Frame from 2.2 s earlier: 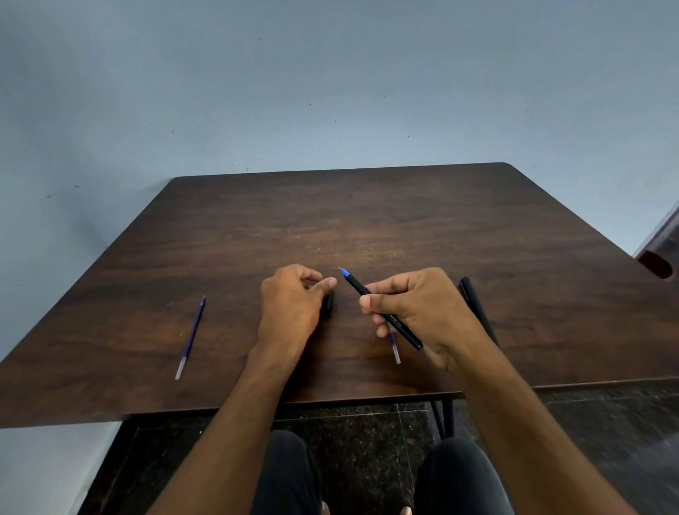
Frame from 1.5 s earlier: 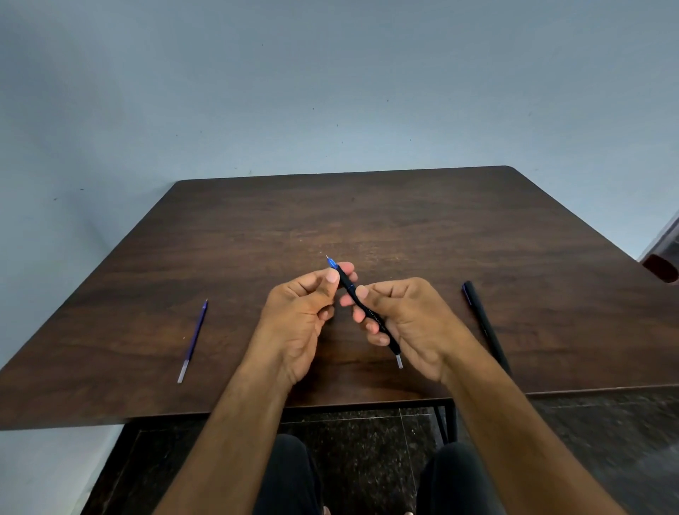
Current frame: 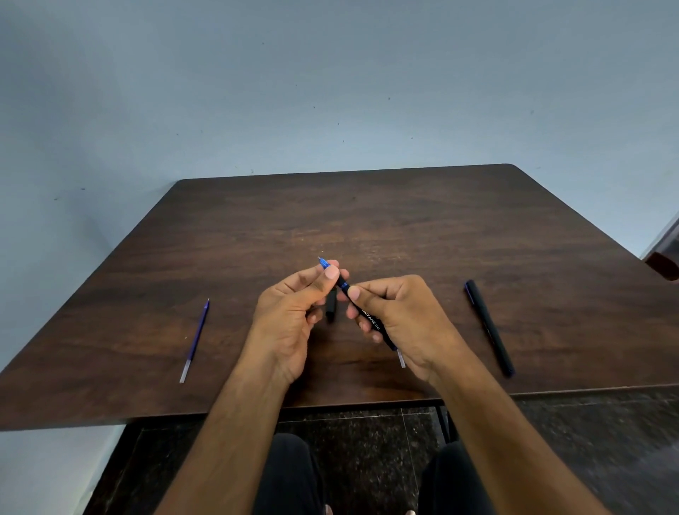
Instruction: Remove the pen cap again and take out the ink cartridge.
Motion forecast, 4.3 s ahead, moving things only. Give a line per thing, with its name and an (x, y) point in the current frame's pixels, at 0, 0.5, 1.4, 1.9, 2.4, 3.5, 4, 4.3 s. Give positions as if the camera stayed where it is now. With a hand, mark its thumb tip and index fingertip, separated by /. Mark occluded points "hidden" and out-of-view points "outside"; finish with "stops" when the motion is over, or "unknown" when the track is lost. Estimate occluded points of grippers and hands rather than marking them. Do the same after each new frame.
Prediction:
black pen barrel: (372, 320) (372, 320) (372, 320) (377, 326) (390, 329) (390, 329) (380, 332) (376, 334)
black pen grip with blue tip: (332, 272) (333, 273) (329, 274) (315, 269) (297, 267) (317, 326) stops
blue ink cartridge: hidden hidden hidden (338, 291) (348, 290) (351, 289) (338, 288) (320, 280)
left hand: (337, 273)/(341, 269) (331, 268)/(346, 260) (332, 270)/(339, 265) (320, 257)/(321, 267) (303, 260)/(301, 262) (324, 295)/(310, 287) (333, 279)/(338, 281) (308, 267)/(316, 271)
right hand: (352, 290)/(339, 300) (351, 288)/(337, 298) (350, 292)/(339, 288) (348, 302)/(341, 296) (364, 305)/(356, 303) (362, 302)/(356, 305) (354, 301)/(347, 304) (348, 307)/(341, 310)

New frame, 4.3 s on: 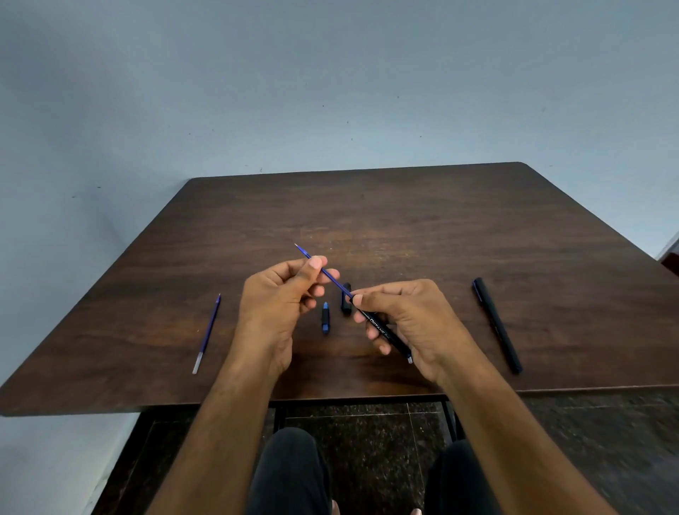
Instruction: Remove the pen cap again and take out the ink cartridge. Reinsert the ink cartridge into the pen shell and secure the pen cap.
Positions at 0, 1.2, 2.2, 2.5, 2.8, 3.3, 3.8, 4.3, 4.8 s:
black pen barrel: (383, 329) (328, 337) (300, 337) (326, 322) (350, 294) (341, 309) (343, 311) (336, 308) (334, 310)
blue ink cartridge: (329, 275) (192, 333) (189, 341) (210, 329) stops
blue ink cartridge: (410, 360) (410, 360) (410, 360) (410, 360) (410, 360) (409, 323) (420, 275) (418, 264) (393, 276)
left hand: (317, 263)/(324, 266) (219, 291)/(209, 304) (213, 294)/(202, 304) (328, 302)/(329, 299) (356, 302)/(352, 284) (348, 311)/(351, 293) (349, 314)/(354, 295) (344, 312)/(346, 294) (341, 311)/(344, 293)
right hand: (356, 302)/(350, 305) (307, 307)/(306, 314) (285, 305)/(292, 305) (320, 287)/(332, 286) (362, 276)/(369, 282) (398, 303)/(414, 302) (414, 266)/(418, 280) (419, 261)/(419, 268) (390, 276)/(390, 284)

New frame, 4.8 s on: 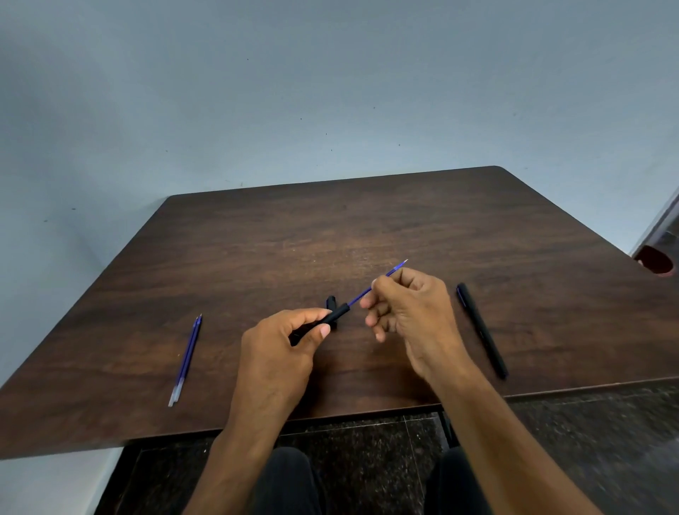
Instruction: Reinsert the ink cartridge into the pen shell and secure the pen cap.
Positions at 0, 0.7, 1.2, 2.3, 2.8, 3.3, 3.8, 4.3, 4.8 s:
black pen barrel: (318, 324) (297, 320) (253, 323) (298, 321) (303, 320) (307, 317) (313, 318) stops
black pen grip with blue tip: hidden (301, 342) (293, 334) (379, 281) (375, 279) (370, 280) (355, 292) (355, 294) (353, 298)
blue ink cartridge: (369, 290) (331, 299) (289, 296) (334, 300) (338, 299) (339, 300) hidden hidden hidden
left hand: (325, 324)/(328, 306) (301, 325)/(306, 302) (254, 329)/(257, 308) (296, 328)/(304, 305) (301, 327)/(308, 305) (305, 324)/(312, 303) (312, 326)/(322, 308) (314, 325)/(321, 305) (318, 328)/(322, 306)
right hand: (373, 286)/(373, 295) (339, 289)/(344, 298) (283, 327)/(311, 339) (370, 287)/(369, 291) (366, 285)/(365, 285) (362, 286)/(360, 287) (347, 302)/(345, 298) (346, 303)/(343, 300) (341, 303)/(342, 305)

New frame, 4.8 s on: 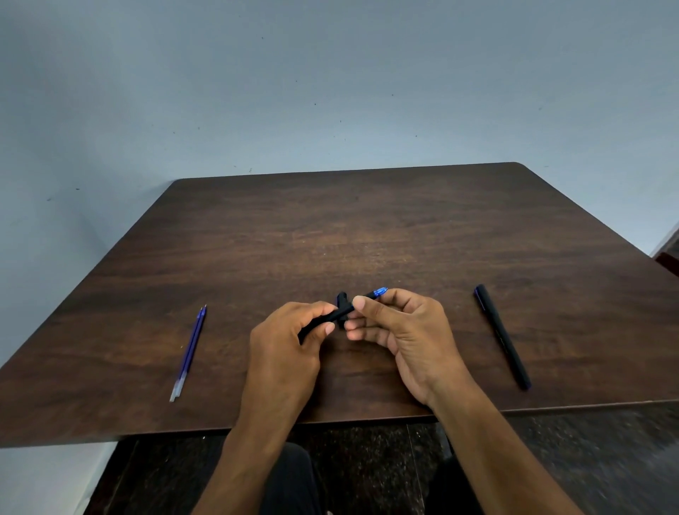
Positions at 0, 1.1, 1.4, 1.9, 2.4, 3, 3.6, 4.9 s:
right hand: (355, 302)/(356, 303) (354, 306)/(355, 302) (361, 308)/(358, 302) (366, 307)/(361, 298) (362, 303)/(361, 296) (362, 306)/(360, 293) (362, 306)/(359, 302) (370, 300)/(362, 296)

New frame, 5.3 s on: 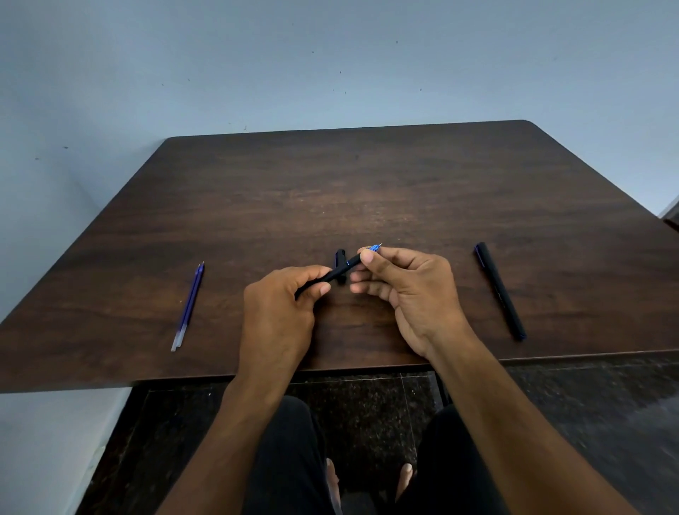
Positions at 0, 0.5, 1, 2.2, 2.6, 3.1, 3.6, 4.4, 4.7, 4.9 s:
black pen barrel: (321, 279) (322, 281) (304, 271) (312, 272) (314, 273) (320, 269) (320, 270) (324, 267) (350, 262) (369, 269)
black pen cap: (341, 263) (341, 263) (341, 263) (381, 227) (383, 231) (363, 244) (360, 249) (361, 245) (364, 236) (373, 229)
black pen grip with blue tip: (364, 255) (365, 258) (342, 239) (350, 246) (351, 249) hidden hidden hidden hidden hidden
left hand: (323, 286)/(326, 265) (323, 287)/(323, 265) (310, 274)/(310, 256) (313, 273)/(324, 274) (312, 272)/(321, 286) (314, 267)/(330, 270) (313, 271)/(326, 272) (317, 268)/(322, 260) (347, 271)/(356, 269) (371, 267)/(387, 285)
right hand: (365, 255)/(359, 256) (358, 262)/(357, 263) (344, 266)/(346, 270) (381, 224)/(379, 225) (380, 227)/(379, 223) (358, 238)/(358, 245) (353, 244)/(350, 254) (351, 242)/(349, 250) (343, 251)/(342, 259) (359, 250)/(360, 254)

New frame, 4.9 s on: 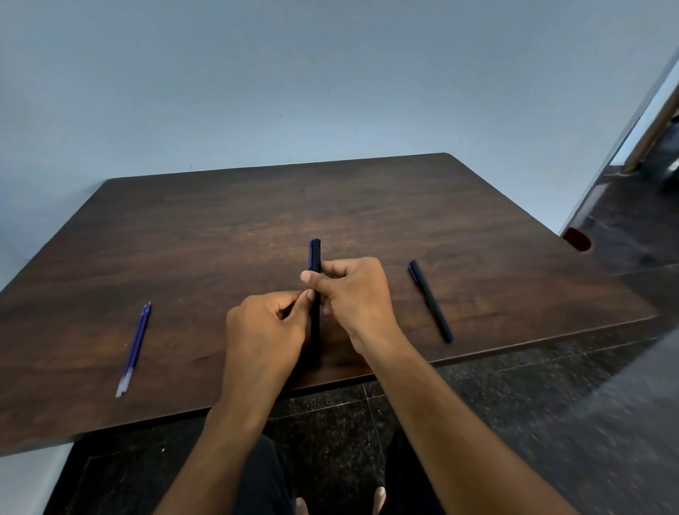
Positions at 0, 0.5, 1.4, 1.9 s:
black pen barrel: (315, 292) (387, 275) (407, 289) (418, 303)
black pen cap: (315, 256) (382, 264) (409, 268) (410, 273)
left hand: (314, 290)/(328, 304) (371, 270)/(376, 273) (412, 269)/(411, 273) (413, 271)/(410, 271)
right hand: (305, 276)/(305, 279) (376, 277)/(387, 280) (417, 281)/(415, 281) (423, 277)/(420, 288)

